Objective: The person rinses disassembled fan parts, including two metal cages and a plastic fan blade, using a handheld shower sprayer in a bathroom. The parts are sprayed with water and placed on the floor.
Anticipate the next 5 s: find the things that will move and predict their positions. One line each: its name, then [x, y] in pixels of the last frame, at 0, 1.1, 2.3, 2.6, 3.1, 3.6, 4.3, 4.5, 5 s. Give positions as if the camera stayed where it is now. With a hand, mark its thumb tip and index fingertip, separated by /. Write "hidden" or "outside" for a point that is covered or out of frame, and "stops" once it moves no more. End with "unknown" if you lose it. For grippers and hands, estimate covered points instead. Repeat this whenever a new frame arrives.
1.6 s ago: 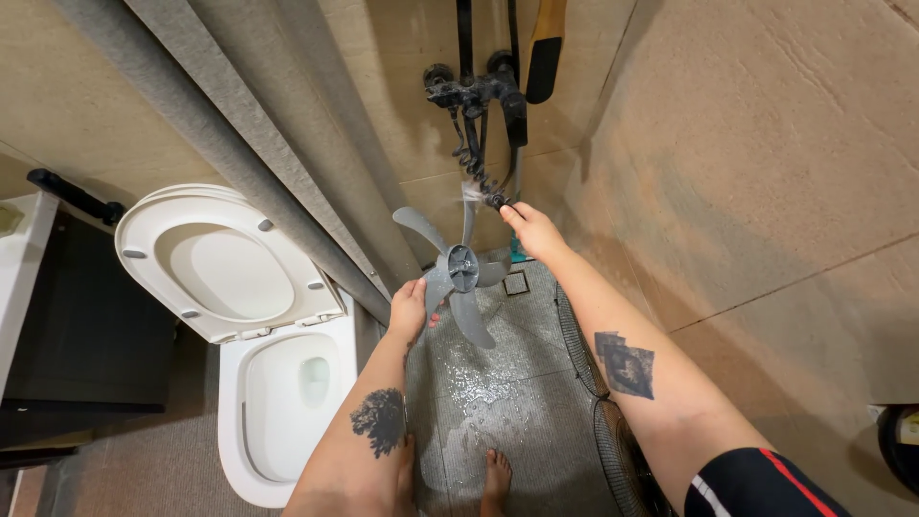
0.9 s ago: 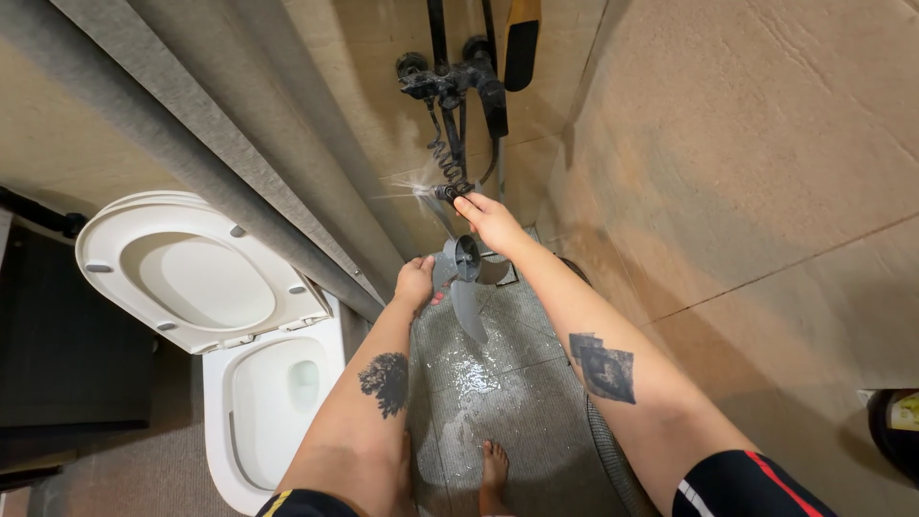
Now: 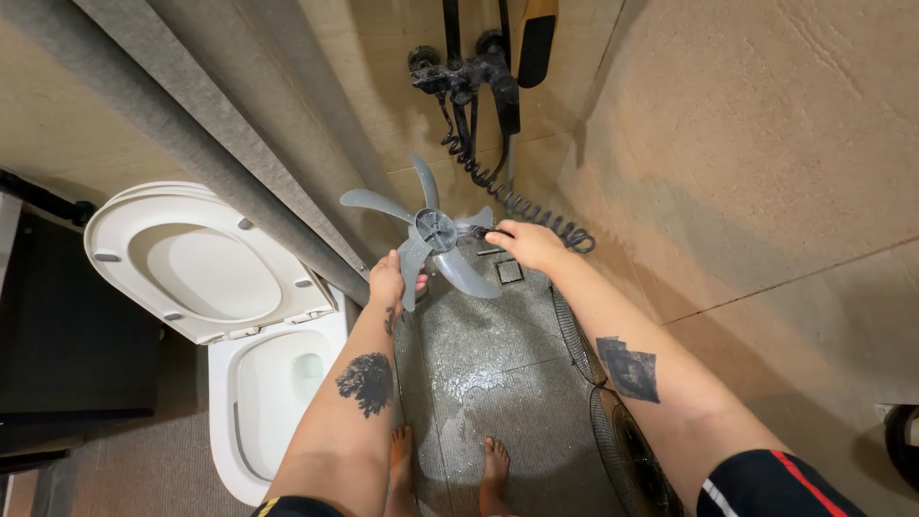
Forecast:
gray plastic fan blade: [434, 233] [457, 215] [459, 258] [467, 256] [465, 257] [452, 245] [450, 220] [450, 219] [460, 229]
black handheld sprayer with coiled hose: [490, 234] [490, 262] [497, 264] [488, 248] [477, 228] [490, 233] [478, 259] [500, 259] [489, 240]
left hand: [392, 252]/[409, 257] [438, 242]/[445, 236] [433, 302]/[446, 291] [442, 296]/[449, 292] [437, 302]/[446, 297] [424, 293]/[439, 278] [440, 288]/[419, 234] [441, 285]/[422, 232] [449, 297]/[438, 248]
right hand: [488, 238]/[497, 237] [488, 272]/[495, 271] [499, 263]/[507, 260] [491, 247]/[500, 243] [479, 227]/[489, 227] [492, 235]/[501, 234] [476, 259]/[484, 254] [495, 260]/[507, 254] [487, 241]/[497, 240]

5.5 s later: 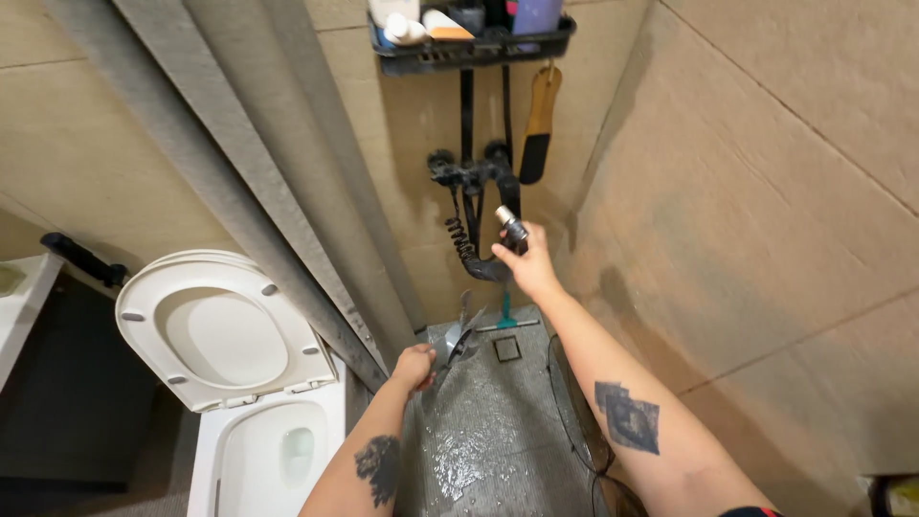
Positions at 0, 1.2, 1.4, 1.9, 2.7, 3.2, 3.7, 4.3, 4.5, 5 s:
gray plastic fan blade: [458, 342] [443, 298] [438, 298] [433, 294] [529, 312] outside outside outside stops
black handheld sprayer with coiled hose: [514, 230] [454, 124] [447, 127] [458, 134] [453, 152] stops
left hand: [434, 352]/[436, 347] [407, 313]/[418, 310] [403, 312]/[414, 310] [394, 308]/[407, 307] [511, 382]/[513, 353] [583, 489]/[583, 457] outside outside outside outside
right hand: [493, 250]/[508, 235] [445, 143]/[459, 141] [440, 149]/[455, 142] [447, 152]/[456, 148] [571, 360]/[584, 367] outside outside outside outside outside

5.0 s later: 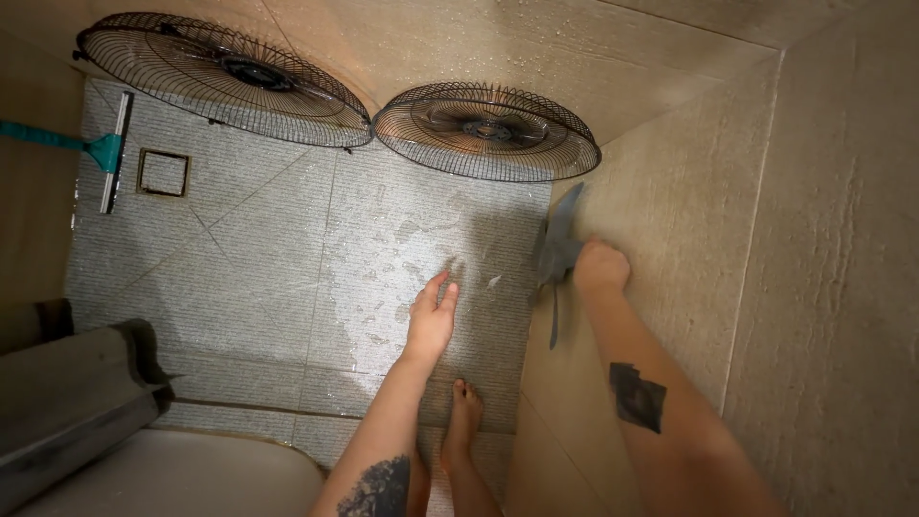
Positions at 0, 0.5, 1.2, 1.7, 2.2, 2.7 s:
gray plastic fan blade: [557, 254] [559, 261] [561, 247] [556, 249] [581, 283] [581, 283]
left hand: [454, 285]/[445, 272] [450, 284]/[444, 271] [443, 286]/[437, 275] [439, 290]/[437, 279] [132, 388]/[63, 420] unknown
right hand: [588, 255]/[593, 249] [597, 262]/[599, 248] [603, 244]/[605, 240] [597, 248]/[598, 231] outside unknown

